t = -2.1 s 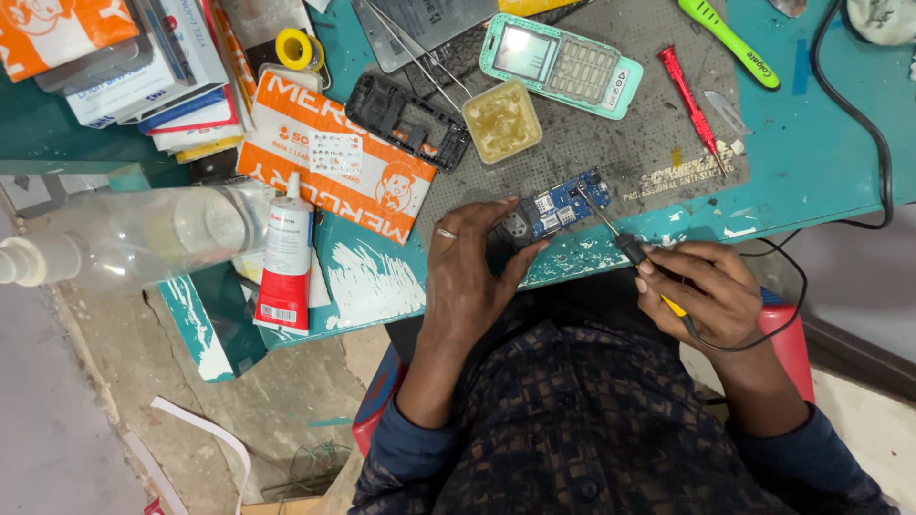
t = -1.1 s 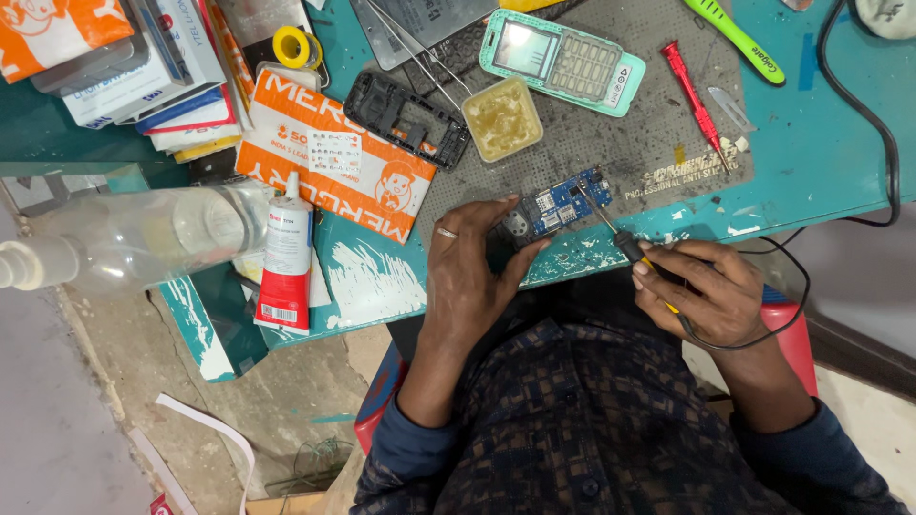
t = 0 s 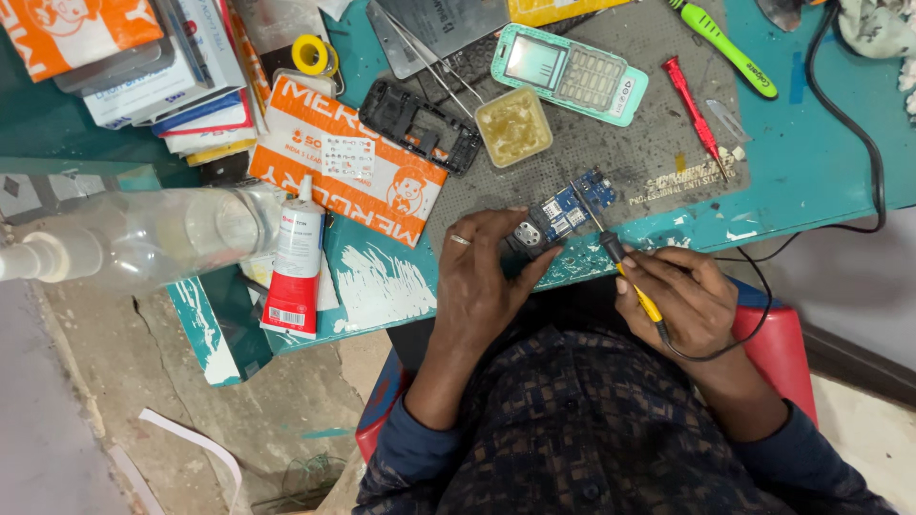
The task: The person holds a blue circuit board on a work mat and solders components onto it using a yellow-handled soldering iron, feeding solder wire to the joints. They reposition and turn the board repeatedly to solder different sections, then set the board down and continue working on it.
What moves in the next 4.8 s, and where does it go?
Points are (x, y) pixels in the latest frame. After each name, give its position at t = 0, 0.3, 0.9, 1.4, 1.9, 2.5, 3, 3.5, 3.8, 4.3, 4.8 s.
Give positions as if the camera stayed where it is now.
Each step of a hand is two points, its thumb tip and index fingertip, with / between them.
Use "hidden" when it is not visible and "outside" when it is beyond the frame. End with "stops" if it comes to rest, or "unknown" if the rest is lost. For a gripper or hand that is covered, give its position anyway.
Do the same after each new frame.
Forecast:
blue circuit board: (563, 215) (556, 201) (623, 217) (636, 219) (636, 218) (629, 225) (624, 240) (625, 247) (628, 251) (618, 252) (604, 249)
yellow-handled soldering iron: (627, 273) (625, 263) (686, 278) (698, 277) (695, 280) (691, 281) (693, 302) (686, 311) (689, 315) (679, 308) (748, 320)
left hand: (560, 247)/(523, 204) (551, 239)/(514, 196) (609, 254)/(577, 214) (619, 255)/(588, 215) (620, 255)/(589, 215) (611, 260)/(580, 221) (604, 275)/(585, 242) (608, 281)/(591, 255) (612, 287)/(596, 258) (601, 282)/(595, 240) (586, 272)/(587, 235)
right hand: (630, 268)/(634, 258) (623, 271)/(624, 259) (682, 282)/(689, 266) (697, 286)/(703, 266) (686, 294)/(687, 281) (689, 290)/(699, 276) (671, 301)/(692, 292) (669, 304)/(678, 295) (669, 306)/(679, 298) (666, 306)/(682, 295) (735, 305)/(747, 279)

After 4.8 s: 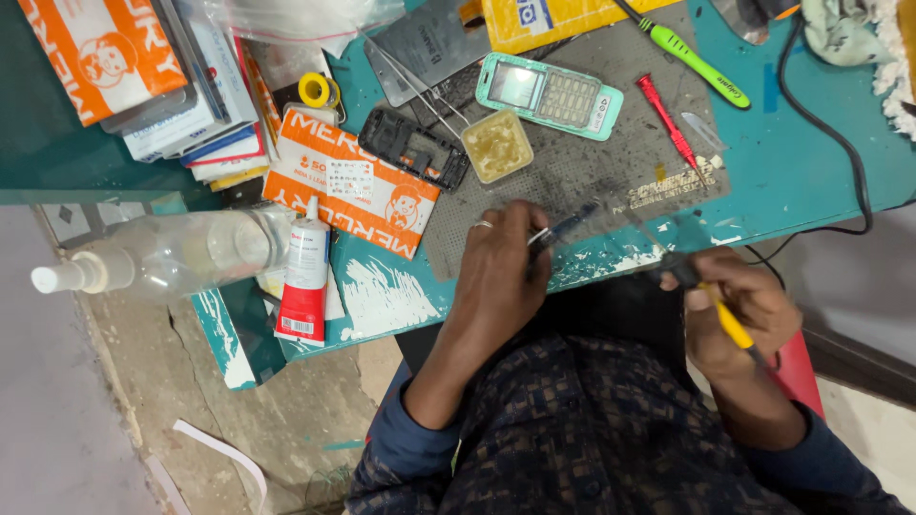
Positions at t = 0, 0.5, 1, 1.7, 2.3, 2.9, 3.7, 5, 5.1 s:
blue circuit board: (558, 232) (561, 224) (565, 224) (562, 226) (555, 225) (543, 216) (540, 228) (529, 224) (529, 225)
yellow-handled soldering iron: (703, 290) (660, 266) (653, 263) (647, 282) (644, 262) (628, 245) (620, 259) (646, 261) (644, 262)
left hand: (545, 255)/(540, 219) (559, 250)/(550, 217) (559, 249)/(560, 230) (555, 251)/(556, 232) (548, 250)/(550, 231) (546, 236)/(543, 221) (534, 254)/(531, 233) (526, 245)/(524, 227) (526, 247)/(524, 228)
right hand: (689, 277)/(699, 251) (657, 265)/(653, 252) (636, 258)/(639, 247) (628, 264)/(637, 254) (626, 248)/(634, 244) (616, 233)/(619, 225) (607, 249)/(617, 243) (629, 252)/(641, 242) (627, 253)/(637, 243)

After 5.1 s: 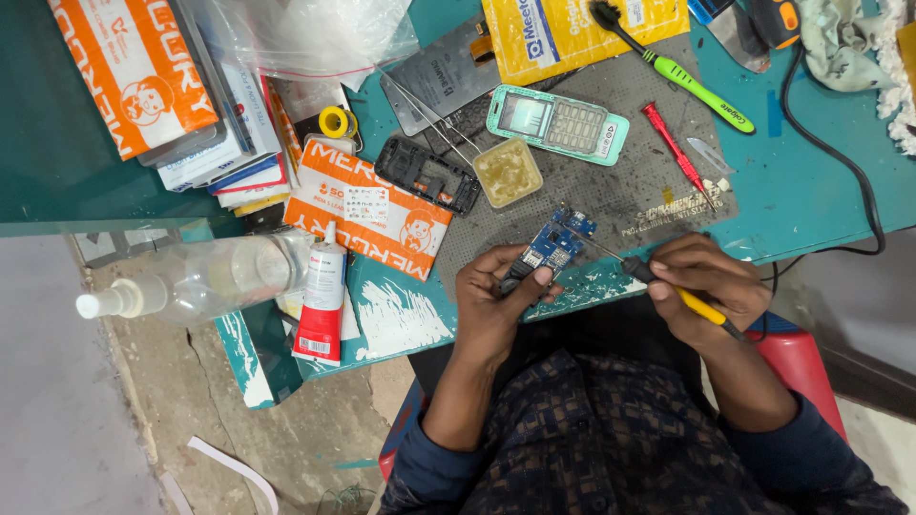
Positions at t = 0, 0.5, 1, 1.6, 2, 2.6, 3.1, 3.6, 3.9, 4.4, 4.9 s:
yellow-handled soldering iron: (666, 288) (665, 289) (678, 286) (685, 281) (683, 276) (682, 275) (682, 273) (682, 273) (682, 274) (651, 278) (656, 280)
right hand: (647, 279)/(658, 269) (651, 281)/(660, 273) (669, 276)/(669, 266) (672, 267)/(671, 259) (671, 265)/(671, 260) (669, 266)/(668, 259) (670, 265)/(669, 258) (669, 265)/(669, 260) (667, 265)/(667, 258) (633, 275)/(643, 261) (637, 276)/(647, 265)

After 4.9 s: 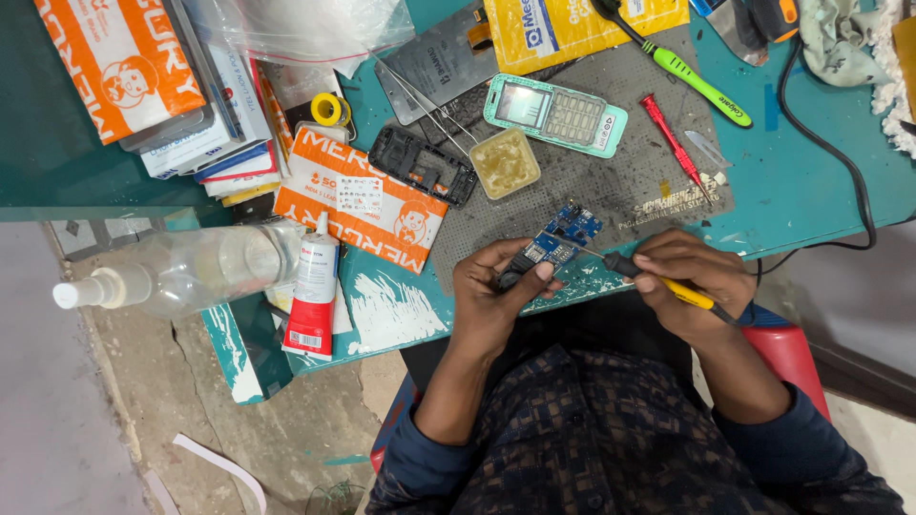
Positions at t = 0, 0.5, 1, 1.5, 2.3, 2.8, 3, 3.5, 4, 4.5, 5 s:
blue circuit board: (552, 246) (551, 247) (548, 249) (548, 249) (550, 249) (522, 242) (526, 244) (532, 245) (535, 238) (534, 231) (535, 227)
yellow-handled soldering iron: (650, 278) (642, 276) (639, 279) (637, 279) (644, 275) (701, 268) (697, 268) (681, 267) (651, 264) (635, 242) (637, 235)
left hand: (547, 266)/(544, 245) (545, 270)/(545, 248) (545, 271)/(542, 250) (543, 270)/(542, 249) (543, 272)/(542, 249) (521, 236)/(512, 239) (521, 235)/(512, 242) (532, 236)/(514, 243) (549, 250)/(524, 236) (548, 240)/(529, 229) (551, 236)/(531, 226)
right hand: (631, 273)/(642, 262) (623, 274)/(636, 263) (619, 276)/(631, 263) (615, 276)/(628, 264) (622, 271)/(633, 259) (704, 267)/(684, 248) (698, 263)/(681, 247) (681, 262)/(673, 252) (637, 262)/(644, 250) (624, 241)/(628, 228) (625, 236)/(628, 220)

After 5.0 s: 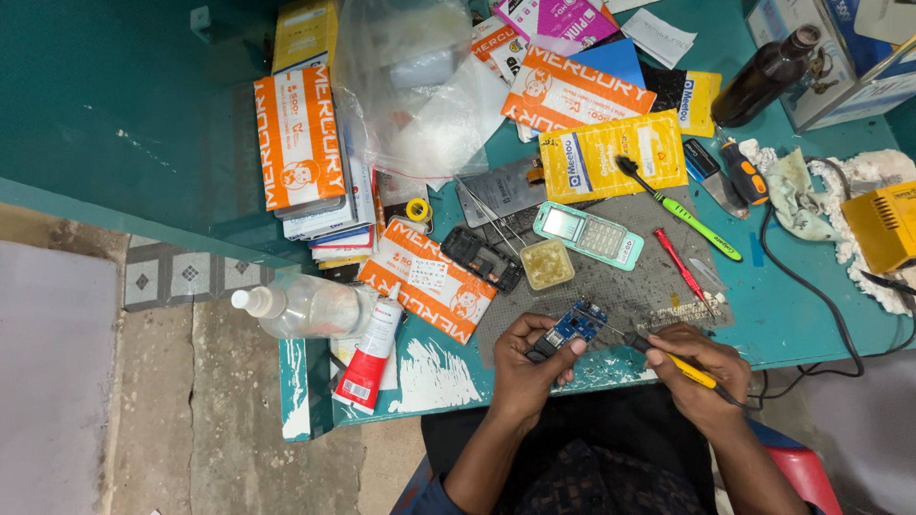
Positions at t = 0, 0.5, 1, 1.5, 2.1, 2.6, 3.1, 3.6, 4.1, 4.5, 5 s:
blue circuit board: (567, 333) (569, 333) (569, 333) (569, 334) (568, 333) (567, 333) (565, 341) (563, 345) (552, 350) (539, 350) (548, 348)
yellow-handled soldering iron: (660, 353) (659, 354) (661, 355) (660, 355) (660, 355) (660, 355) (660, 366) (658, 383) (633, 398) (615, 387) (622, 385)
left hand: (580, 343)/(562, 332) (581, 342)/(563, 331) (581, 344)/(562, 333) (580, 344)/(562, 333) (579, 343)/(563, 333) (580, 345)/(561, 333) (575, 354)/(557, 342) (573, 355)/(553, 343) (563, 363)/(543, 352) (550, 359)/(531, 350) (562, 362)/(541, 349)
right hand: (649, 353)/(651, 338) (648, 355)/(651, 340) (649, 355)/(651, 339) (648, 355)/(650, 339) (649, 355)/(653, 340) (648, 354)/(652, 340) (649, 362)/(653, 350) (639, 377)/(644, 359) (613, 383)/(614, 372) (597, 383)/(602, 368) (605, 379)/(609, 368)

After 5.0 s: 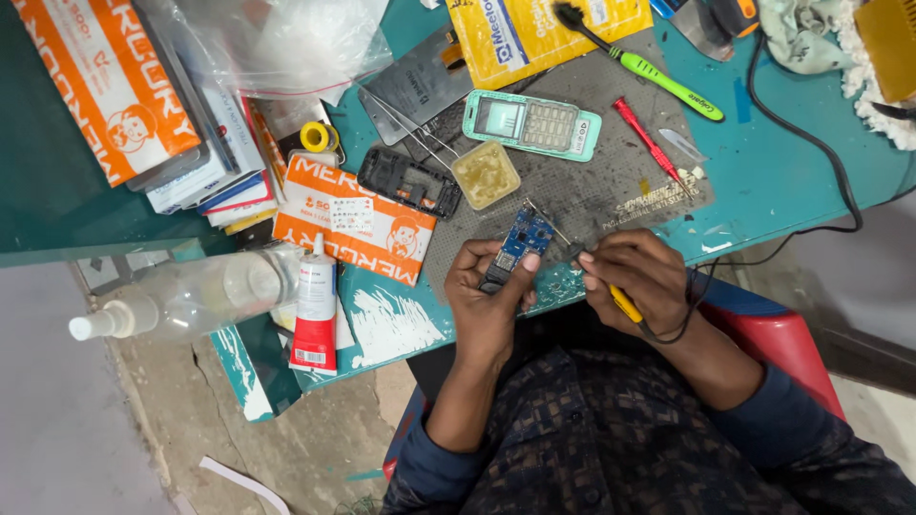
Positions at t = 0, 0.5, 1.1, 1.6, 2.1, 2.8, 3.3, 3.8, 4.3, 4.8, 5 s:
yellow-handled soldering iron: (598, 273) (604, 270) (606, 269) (606, 268) (605, 269) (605, 268) (607, 269) (621, 280) (645, 270) (643, 265) (637, 261)
right hand: (581, 269)/(583, 258) (588, 265)/(594, 258) (590, 266)/(592, 256) (589, 265)/(593, 256) (589, 266)/(593, 255) (590, 265)/(593, 254) (587, 265)/(592, 254) (601, 280)/(603, 266) (628, 260)/(619, 249) (629, 253)/(616, 243) (623, 254)/(613, 244)

